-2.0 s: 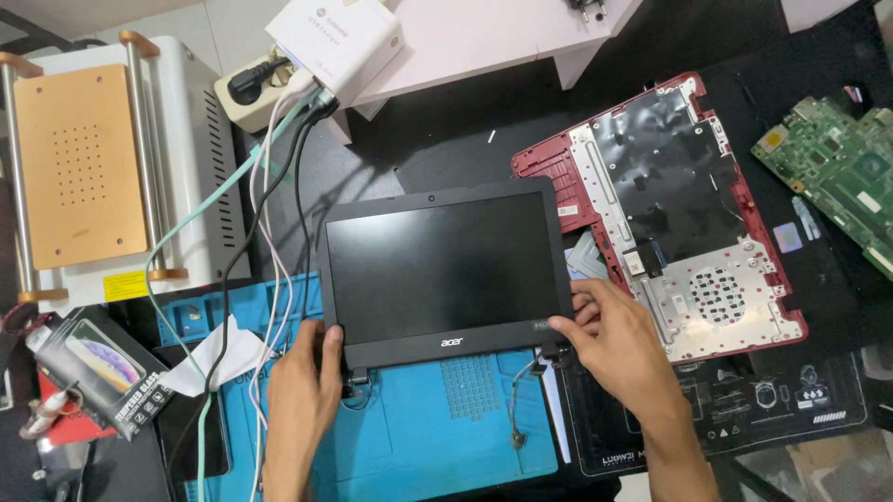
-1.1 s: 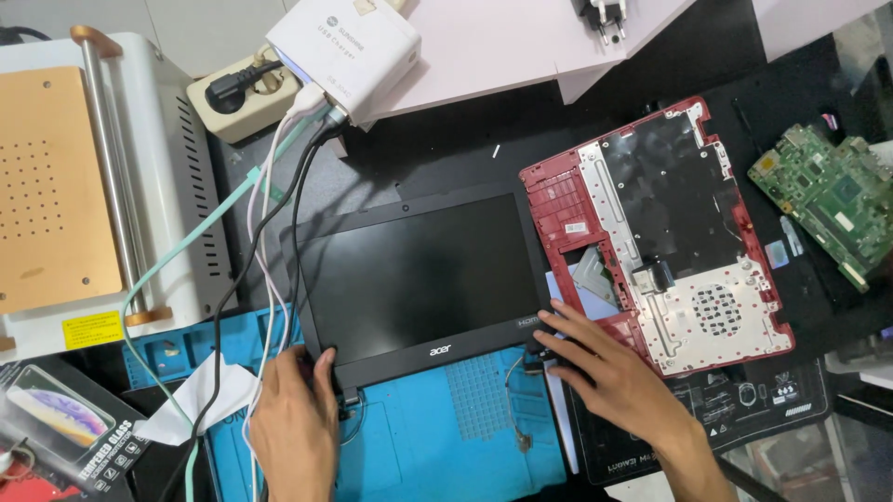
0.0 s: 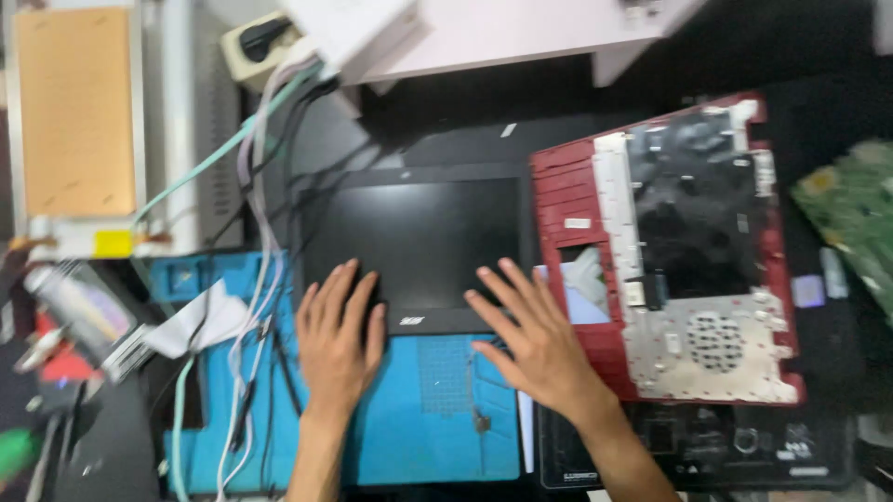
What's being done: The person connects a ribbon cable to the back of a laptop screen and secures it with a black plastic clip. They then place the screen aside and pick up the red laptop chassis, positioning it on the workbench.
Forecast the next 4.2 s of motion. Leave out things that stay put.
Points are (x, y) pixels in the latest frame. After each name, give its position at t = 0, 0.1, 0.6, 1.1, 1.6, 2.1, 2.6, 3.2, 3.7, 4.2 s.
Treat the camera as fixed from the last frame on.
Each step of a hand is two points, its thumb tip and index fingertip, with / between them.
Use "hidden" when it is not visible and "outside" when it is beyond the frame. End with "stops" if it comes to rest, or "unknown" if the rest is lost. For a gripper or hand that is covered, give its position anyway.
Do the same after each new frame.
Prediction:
black Acer laptop screen: (412, 251) (412, 251) (412, 251) (412, 251) (412, 251) (412, 251) (412, 251) (412, 251) (429, 237) (433, 244)
red laptop chassis: (666, 258) (666, 258) (666, 258) (682, 243) (712, 255) (698, 265) (523, 406) (448, 428) (432, 414) (430, 405)
left hand: (379, 306)/(370, 274) (378, 301)/(371, 273) (402, 294)/(396, 267) (401, 294)/(398, 265) (398, 290)/(394, 262) (395, 300)/(392, 274) (300, 373)/(364, 332) (307, 420)/(328, 406) (288, 419)/(307, 402) (282, 413)/(299, 396)
right hand: (475, 349)/(469, 294) (475, 344)/(471, 291) (663, 313)/(716, 269) (760, 294)/(835, 263) (805, 328)/(838, 300) (810, 398)/(867, 375) (665, 416)/(650, 369) (568, 307)/(568, 282) (522, 264)/(570, 195) (539, 240)/(556, 205)

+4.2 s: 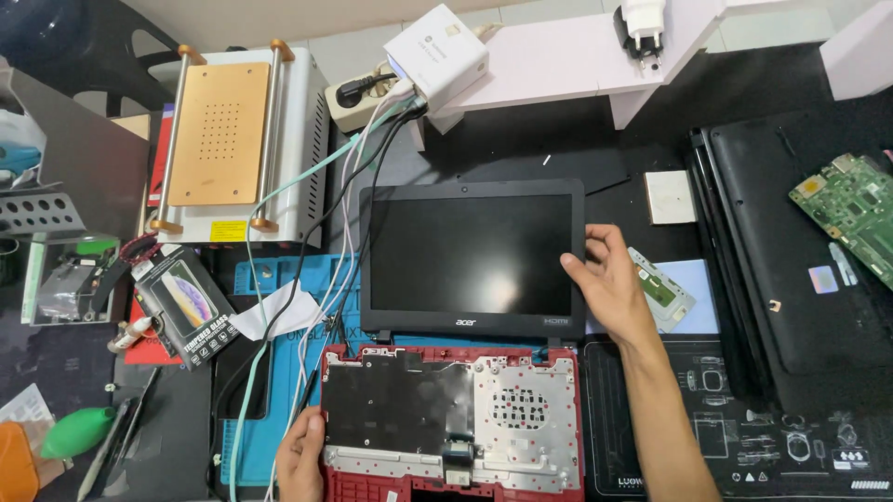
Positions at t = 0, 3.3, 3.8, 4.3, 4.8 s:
black Acer laptop screen: (470, 259) (521, 350) (482, 300) hidden hidden
red laptop chassis: (452, 430) (358, 411) (466, 407) (488, 394) (498, 390)
left hand: (317, 419)/(332, 405) (221, 474)/(238, 456) (325, 418)/(339, 412) (345, 390)/(356, 382) (357, 387)/(363, 372)
right hand: (563, 258)/(578, 230) (453, 382)/(429, 362) (566, 389)/(561, 351) (598, 376)/(585, 342) (591, 380)/(590, 339)

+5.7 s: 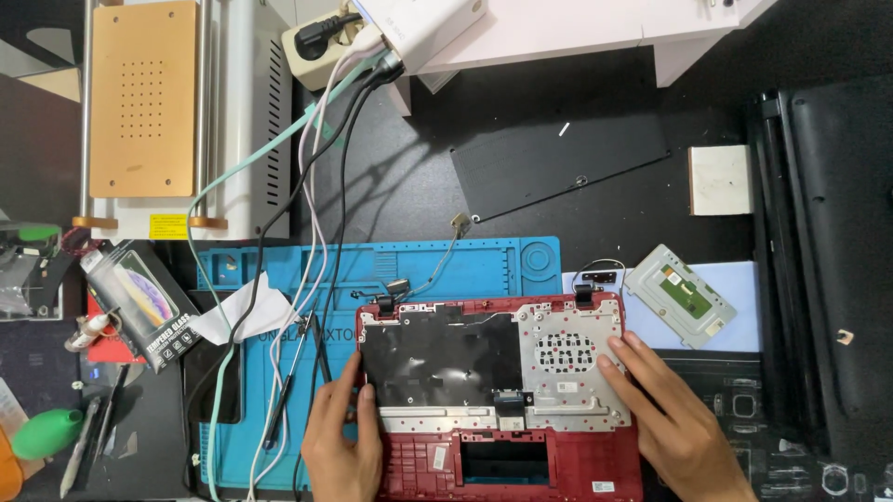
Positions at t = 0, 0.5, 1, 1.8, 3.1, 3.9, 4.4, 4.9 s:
red laptop chassis: (497, 397) (494, 394) (497, 394) (503, 399) (499, 400) (501, 401) (498, 406) (503, 416)
left hand: (369, 391)/(355, 356) (369, 388)/(355, 350) (363, 391)/(357, 346) (347, 328)/(337, 284) (354, 323)/(363, 313) (359, 348)/(355, 311) (351, 339)/(353, 322) (352, 334)/(349, 314)
right hand: (629, 400)/(603, 360) (623, 399)/(597, 362) (630, 401)/(600, 362) (624, 426)/(618, 375) (621, 421)/(623, 368) (621, 420)/(625, 361) (624, 414)/(622, 360) (642, 455)/(635, 377)

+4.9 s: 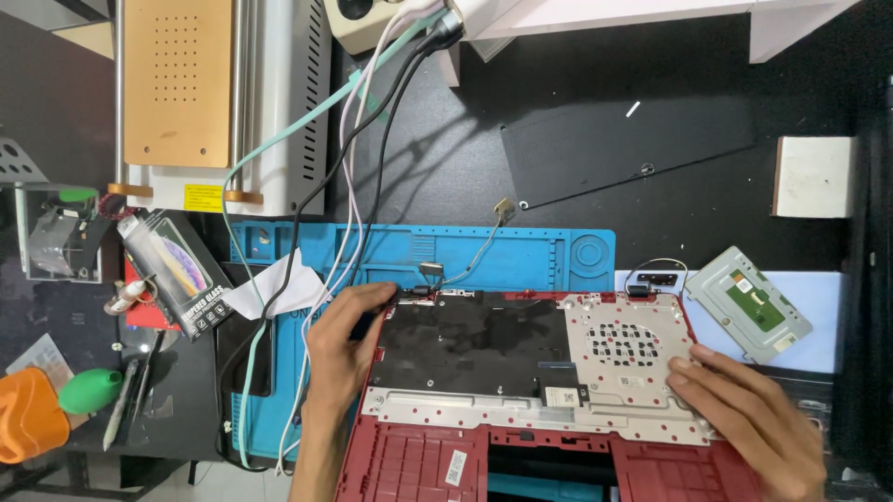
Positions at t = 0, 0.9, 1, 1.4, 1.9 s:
left hand: (387, 310)/(387, 289) (384, 349)/(391, 325) (385, 349)/(391, 325) (388, 354)/(393, 316) (384, 358)/(391, 314)
right hand: (677, 461)/(678, 382) (670, 430)/(669, 384) (668, 427)/(668, 386) (729, 340)/(723, 296) (689, 331)/(671, 272)

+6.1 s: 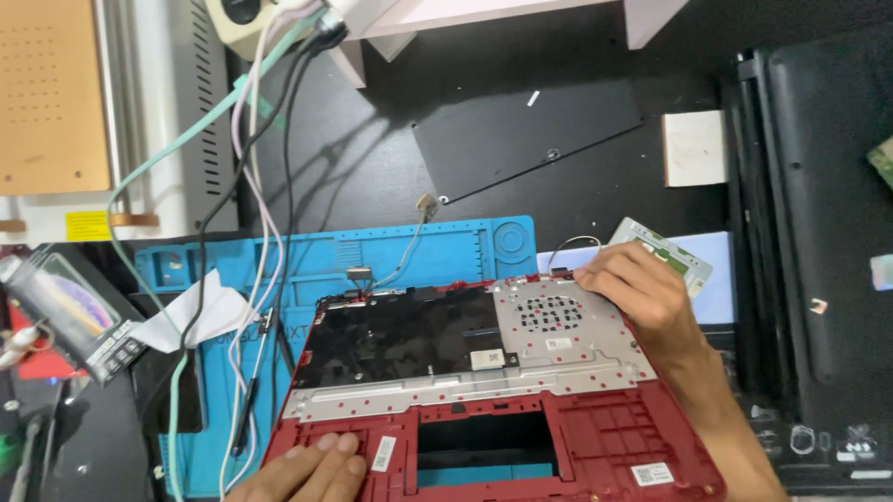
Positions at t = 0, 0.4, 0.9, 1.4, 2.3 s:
left hand: (336, 487)/(353, 459) (350, 472)/(356, 450) (314, 338)/(312, 304) (317, 326)/(316, 301) (333, 322)/(323, 306)

